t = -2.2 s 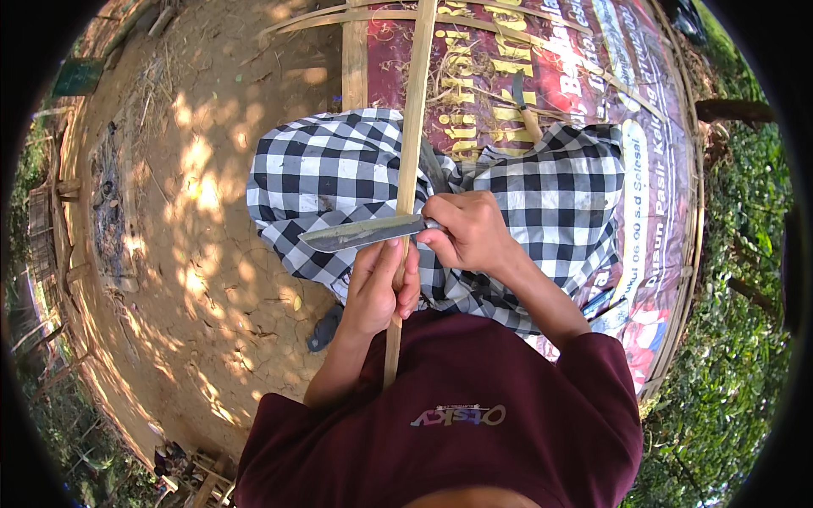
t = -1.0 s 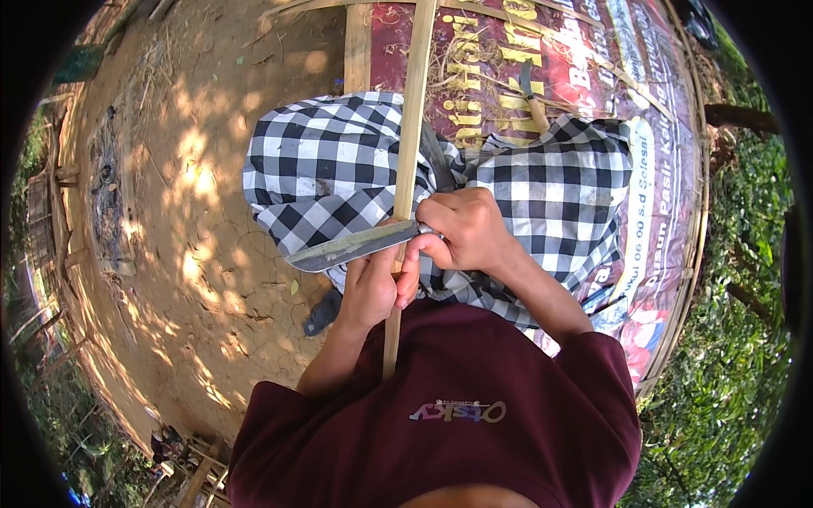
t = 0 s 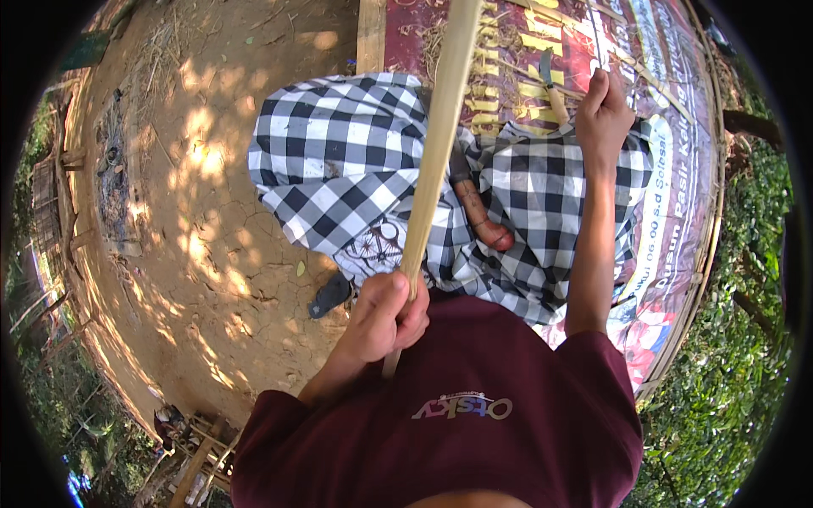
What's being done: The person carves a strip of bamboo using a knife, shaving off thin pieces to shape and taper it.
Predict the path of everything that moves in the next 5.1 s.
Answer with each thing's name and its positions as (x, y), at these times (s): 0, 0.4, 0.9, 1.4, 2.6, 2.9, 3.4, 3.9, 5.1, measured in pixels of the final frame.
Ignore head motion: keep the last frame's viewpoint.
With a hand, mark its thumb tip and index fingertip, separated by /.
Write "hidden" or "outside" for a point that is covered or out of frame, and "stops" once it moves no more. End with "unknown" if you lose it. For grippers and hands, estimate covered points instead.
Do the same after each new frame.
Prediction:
long bamboo strip: (437, 146) (409, 145) (424, 147) (388, 139) (460, 83) (457, 93) (446, 103) (425, 99) (420, 97)
straight steel carving knife: (600, 57) (400, 186) (389, 217) (620, 64) (521, 66) (409, 141) (512, 48) (446, 97) (442, 117)
left hand: (392, 267)/(410, 314) (386, 204)/(408, 251) (406, 207)/(420, 254) (369, 211)/(389, 258) (428, 192)/(456, 219) (422, 182)/(453, 182) (413, 197)/(438, 176) (387, 176)/(433, 165) (410, 186)/(414, 155)
right hand: (594, 76)/(586, 89) (433, 195)/(462, 185) (420, 227)/(453, 209) (614, 79)/(599, 97) (463, 108)/(459, 116) (441, 163)/(468, 156) (563, 82)/(576, 96) (487, 127)/(511, 135) (477, 146)/(497, 150)

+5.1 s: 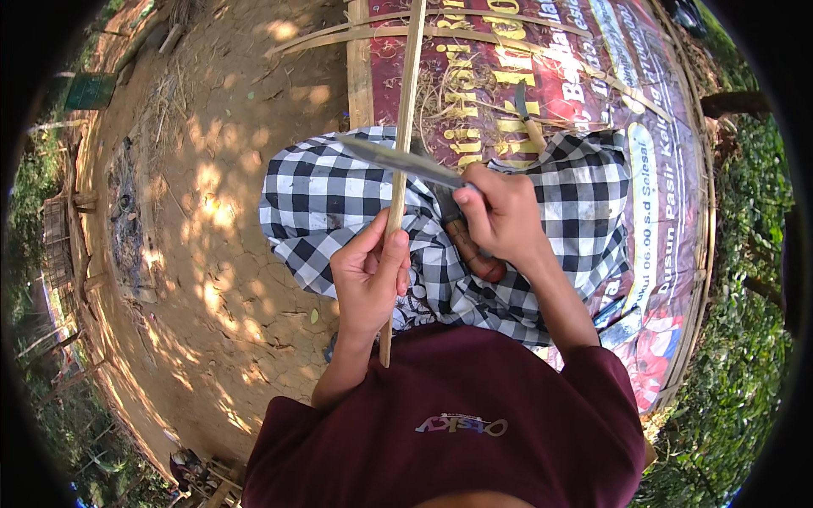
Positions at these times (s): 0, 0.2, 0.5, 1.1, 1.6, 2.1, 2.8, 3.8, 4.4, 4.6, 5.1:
long bamboo strip: (401, 152) (416, 158) (424, 161) (396, 164) (410, 172) (378, 192) (415, 166) (366, 164) (409, 176) (403, 168) (428, 139)
straight steel carving knife: (422, 168) (385, 208) (392, 218) (500, 114) (381, 218) (589, 100) (433, 138) (573, 98) (390, 212) (621, 88) (507, 118)
left hand: (399, 230)/(402, 203) (408, 236)/(413, 210) (411, 238)/(415, 212) (369, 219)/(412, 218) (399, 228)/(416, 207) (361, 254)/(394, 239) (391, 222)/(425, 217) (363, 220)/(376, 197) (413, 232)/(415, 208) (389, 261)/(391, 230) (396, 229)/(424, 221)
right hand: (452, 190)/(472, 191) (417, 225)/(446, 216) (430, 203)/(460, 198) (512, 144)/(519, 163) (411, 236)/(434, 225) (593, 118)/(589, 126) (467, 170)/(480, 184) (576, 126)/(572, 139) (423, 208)/(454, 200) (619, 104)/(605, 114) (503, 126)/(504, 147)

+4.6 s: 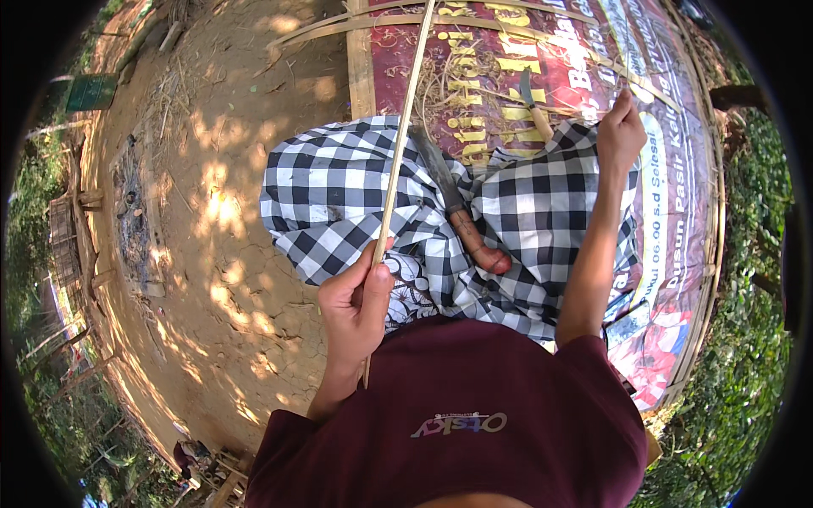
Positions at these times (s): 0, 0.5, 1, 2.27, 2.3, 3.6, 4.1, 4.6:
long bamboo strip: (398, 159) (424, 129) (447, 125) (429, 102) (433, 102) (416, 105) (414, 112) (424, 118)
straight steel carving knife: (625, 74) (506, 104) (413, 172) (485, 42) (487, 41) outside (415, 173) (451, 68)
left hand: (385, 255)/(387, 223) (392, 222)/(422, 213) (416, 234)/(420, 208) (414, 242)/(404, 222) (416, 243)/(406, 224) (407, 230)/(425, 261) (405, 230)/(425, 259) (413, 235)/(430, 268)
right hand: (623, 90)/(610, 100) (502, 114)/(504, 135) (444, 189)/(478, 179) (461, 90)/(453, 87) (457, 92)/(450, 90) (543, 8)/(560, 31) (458, 184)/(498, 166) (483, 80)/(537, 80)

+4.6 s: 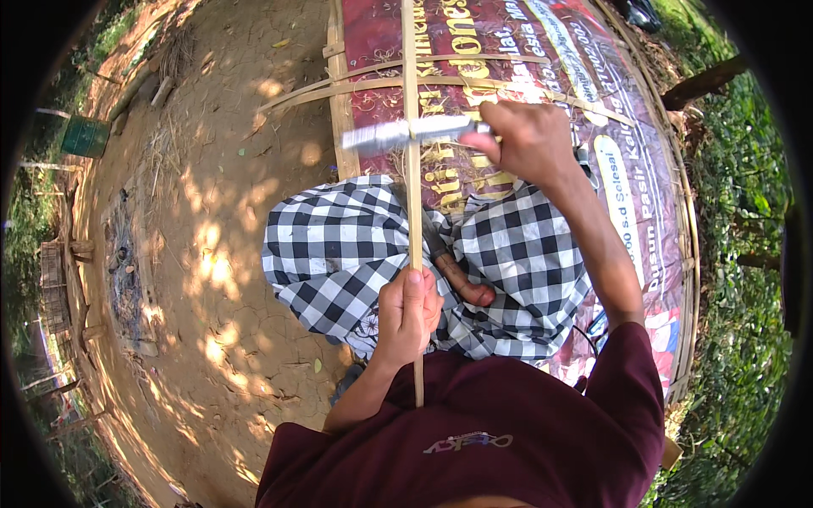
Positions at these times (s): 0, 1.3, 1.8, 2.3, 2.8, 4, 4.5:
long bamboo strip: (413, 171) (438, 155) (432, 115) (501, 104) hidden (430, 147) (477, 157)
straight steel carving knife: (432, 128) outside (411, 218) hidden (419, 210) (412, 266) (571, 18)
left hand: (411, 268)/(427, 297) (426, 301)/(441, 327) (422, 283)/(434, 309) (449, 319)/(455, 344) unknown
right hand: (457, 136)/(501, 130) (595, 16)/(594, 32) (447, 215)/(482, 178) outside (455, 213)/(497, 175) (439, 265)/(471, 233) (574, 26)/(581, 50)

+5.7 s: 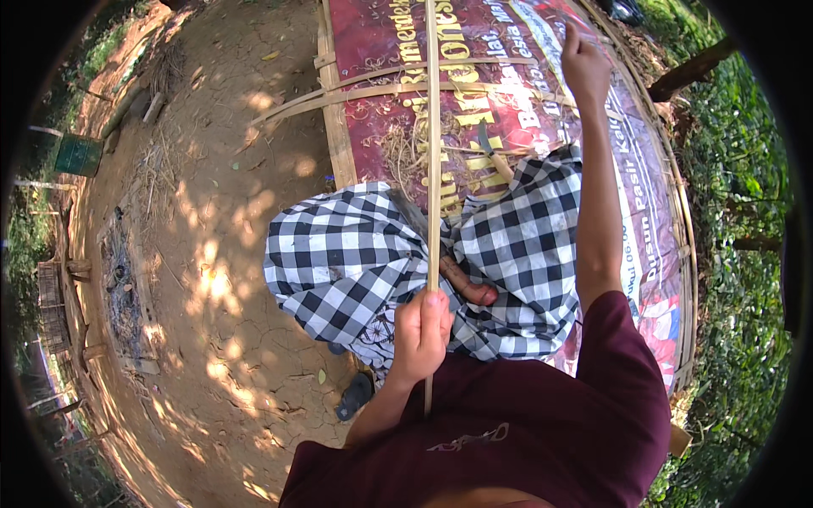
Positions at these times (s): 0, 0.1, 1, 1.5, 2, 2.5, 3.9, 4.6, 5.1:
long bamboo strip: (434, 171) (425, 172) (409, 138) (377, 142) (379, 151) (478, 150) (384, 167) (376, 151) (414, 149)
straight steel carving knife: (567, 20) (558, 22) (418, 68) (360, 228) (442, 50) outside (413, 147) (406, 131) (407, 122)
left hand: (426, 294)/(440, 318) (424, 285)/(440, 311) (400, 253)/(409, 271) (372, 241)/(394, 265) (379, 249)/(396, 277) (440, 293)/(443, 316) (386, 257)/(405, 277) (381, 238)/(400, 258) (412, 247)/(426, 265)
right hand: (565, 25)/(567, 52) (579, 17)/(577, 45) (405, 127)/(406, 108) (395, 233)/(423, 197) (453, 69)/(484, 78) outside/(560, 7) (435, 153)/(469, 139) (427, 141)/(466, 127) (432, 137)/(472, 130)

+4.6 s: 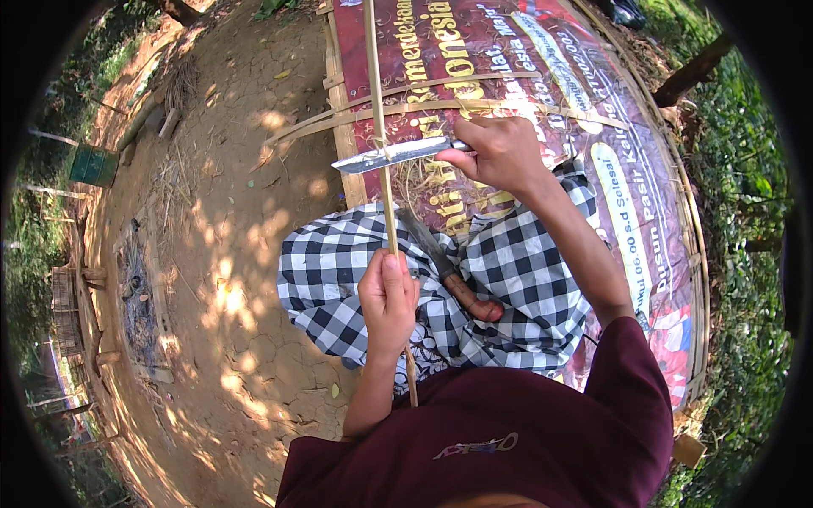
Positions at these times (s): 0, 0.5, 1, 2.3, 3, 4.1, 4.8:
long bamboo strip: (385, 171) (421, 170) (421, 163) (419, 177) (424, 181) (490, 158) (525, 152)
straight steel carving knife: (414, 151) (414, 143) (438, 139) (403, 268) (405, 292) (504, 30) (556, 82)
left hand: (389, 256)/(408, 275) (419, 264)/(432, 283) (420, 271)/(430, 288) (417, 290)/(434, 312) (422, 286)/(435, 300) (461, 299)/(459, 321) (474, 308)/(467, 326)
right hand: (434, 161)/(473, 146) (438, 158)/(478, 150) (454, 161)/(491, 150) (431, 271)/(461, 244) (434, 287)/(459, 254) (527, 54)/(532, 72) (553, 96)/(541, 115)

